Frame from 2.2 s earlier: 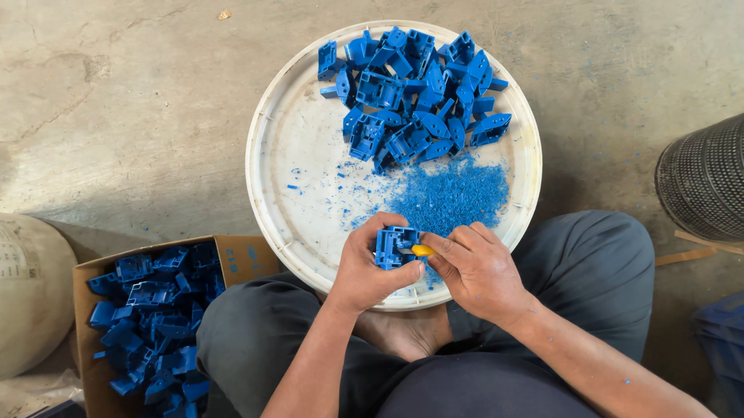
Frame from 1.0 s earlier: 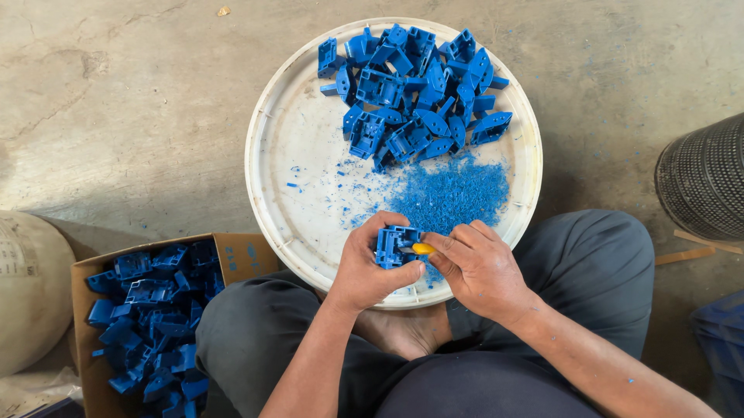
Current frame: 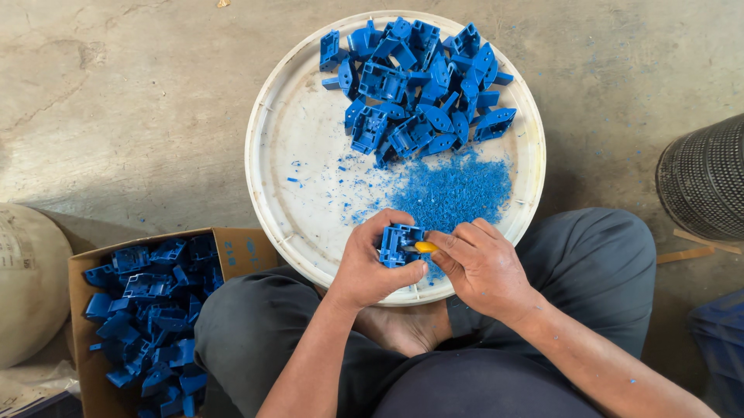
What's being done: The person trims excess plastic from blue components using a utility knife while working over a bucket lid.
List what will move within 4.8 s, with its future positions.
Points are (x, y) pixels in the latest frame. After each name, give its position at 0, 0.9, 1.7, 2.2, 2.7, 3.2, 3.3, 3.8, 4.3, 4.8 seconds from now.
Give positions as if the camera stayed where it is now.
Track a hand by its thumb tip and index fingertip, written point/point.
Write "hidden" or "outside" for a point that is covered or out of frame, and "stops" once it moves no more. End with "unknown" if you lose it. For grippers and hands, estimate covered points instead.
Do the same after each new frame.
yellow utility knife: (425, 246) (424, 247) (420, 257) (427, 259) (426, 263) (426, 259) (426, 260) (424, 272) (475, 251) (467, 241)
blue plastic component: (401, 245) (399, 245) (401, 250) (402, 253) (402, 256) (403, 255) (404, 255) (404, 260) (401, 259) (390, 261)
left hand: (424, 268)/(414, 231) (427, 263)/(413, 231) (416, 275)/(414, 236) (419, 278)/(417, 239) (422, 284)/(423, 246) (424, 285)/(421, 243) (423, 286)/(422, 245) (420, 289)/(422, 251) (423, 296)/(420, 246) (409, 286)/(390, 248)
right hand: (431, 256)/(428, 236) (434, 258)/(427, 235) (428, 259)/(434, 268) (432, 270)/(427, 249) (429, 275)/(432, 253) (429, 271)/(431, 254) (431, 269)/(432, 255) (431, 280)/(427, 268) (456, 259)/(452, 246) (453, 250)/(447, 248)

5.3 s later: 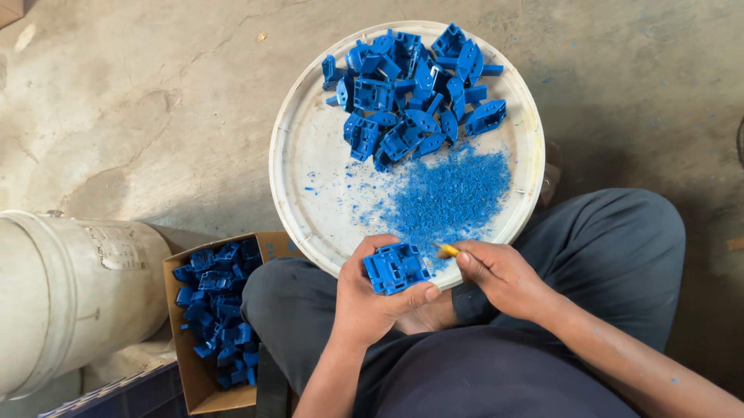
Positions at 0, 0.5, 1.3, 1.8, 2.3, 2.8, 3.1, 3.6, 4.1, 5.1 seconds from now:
yellow utility knife: (450, 251) (444, 268) (482, 275) (529, 250) (529, 229) (510, 182) (446, 211) (442, 216) (423, 236) (416, 231)
blue plastic component: (395, 268) (412, 269) (425, 281) (499, 260) (497, 242) (483, 195) (414, 220) (383, 233) (375, 235) (374, 227)
left hand: (433, 290)/(402, 248) (450, 292)/(416, 249) (438, 298)/(421, 253) (408, 365)/(382, 295) (385, 369)/(350, 306) (343, 350)/(312, 295) (377, 267)/(353, 226) (384, 226)/(386, 212) (390, 237)/(384, 222) (378, 216)/(370, 206)
right hand: (458, 257)/(442, 255) (454, 273)/(443, 263) (461, 303)/(456, 256) (510, 269)/(511, 261) (509, 247)/(513, 231) (487, 212)/(498, 189) (435, 223)/(437, 214) (442, 229)/(431, 215) (422, 240)/(426, 236) (416, 238)/(417, 228)

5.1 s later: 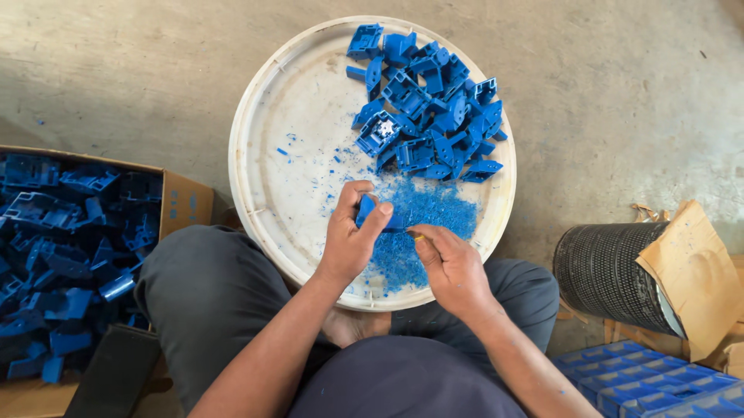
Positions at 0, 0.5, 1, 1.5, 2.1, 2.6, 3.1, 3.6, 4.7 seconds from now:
yellow utility knife: (415, 235) (427, 245) (422, 257) (429, 244) (422, 251) (427, 250) (422, 255) (420, 260) (458, 262)
blue plastic component: (375, 215) (387, 245) (389, 245) (384, 242) (392, 237) (383, 254) (385, 257) (382, 253) hidden
left hand: (388, 206)/(377, 190) (384, 210)/(387, 228) (386, 212)/(382, 232) (378, 207)/(381, 227) (387, 208)/(381, 231) (379, 218)/(391, 227) (385, 221)/(397, 233) (381, 216)/(393, 231) (87, 299)/(17, 276)
right hand: (418, 243)/(413, 231) (398, 256)/(422, 245) (394, 259)/(421, 263) (400, 254)/(422, 243) (395, 254)/(426, 261) (397, 258)/(419, 256) (393, 261)/(422, 261) (394, 259)/(418, 269) (447, 261)/(442, 247)

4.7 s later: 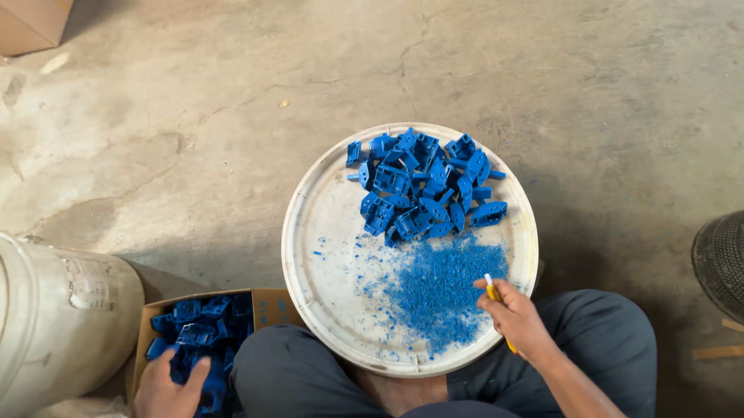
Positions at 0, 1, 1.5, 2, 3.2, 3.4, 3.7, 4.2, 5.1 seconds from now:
yellow utility knife: (496, 300) (467, 284) (422, 284) (405, 283) (405, 287) (405, 288) (397, 293) (398, 294) (397, 301)
blue plastic component: (378, 215) (380, 271) (391, 275) (388, 295) (389, 284) (388, 293) (387, 302) stops
left hand: (205, 364)/(169, 350) (376, 265)/(375, 247) (388, 281)/(389, 264) (380, 263)/(394, 278) (373, 264)/(385, 269) (379, 256)/(385, 260) (389, 268)/(386, 259) (391, 269)/(388, 262) (392, 270)/(390, 267)
right hand: (483, 301)/(478, 286) (450, 286)/(447, 278) (407, 283)/(409, 272) (405, 287)/(400, 278) (411, 284)/(407, 276) (385, 317)/(395, 283) (372, 331)/(396, 295) (372, 330)/(400, 298) (372, 327)/(401, 303)

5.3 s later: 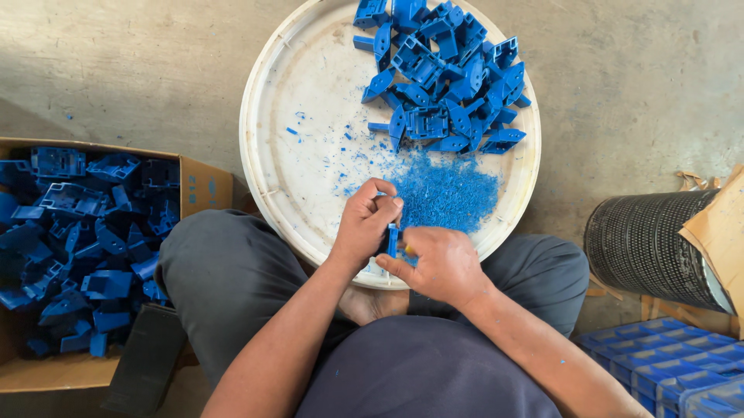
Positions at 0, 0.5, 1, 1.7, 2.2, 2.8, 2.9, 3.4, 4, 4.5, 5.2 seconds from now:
yellow utility knife: (409, 248) (410, 239) (408, 249) (411, 248) (409, 251) (430, 227) (430, 226) (422, 227) (421, 233) (415, 241) (419, 225)
blue plastic component: (392, 239) (391, 240) (392, 239) (393, 236) (392, 237) (398, 226) (397, 227) (398, 228) (400, 230) (402, 230) (394, 217)
left hand: (398, 203)/(396, 199) (401, 204)/(397, 199) (400, 203)/(399, 200) (398, 200)/(396, 196) (399, 200)/(395, 197) (385, 189)/(402, 212) (381, 187)/(403, 214) (389, 195)/(394, 216) (392, 194)/(389, 223) (395, 195)/(390, 226) (389, 201)/(392, 205)
right hand: (380, 264)/(412, 256) (377, 268)/(409, 242) (378, 265)/(415, 257) (378, 263)/(412, 252) (378, 262)/(415, 259) (408, 226)/(419, 229) (406, 230)/(419, 225) (387, 254)/(422, 230) (383, 262)/(421, 239) (383, 260)/(419, 247) (391, 233)/(416, 233)

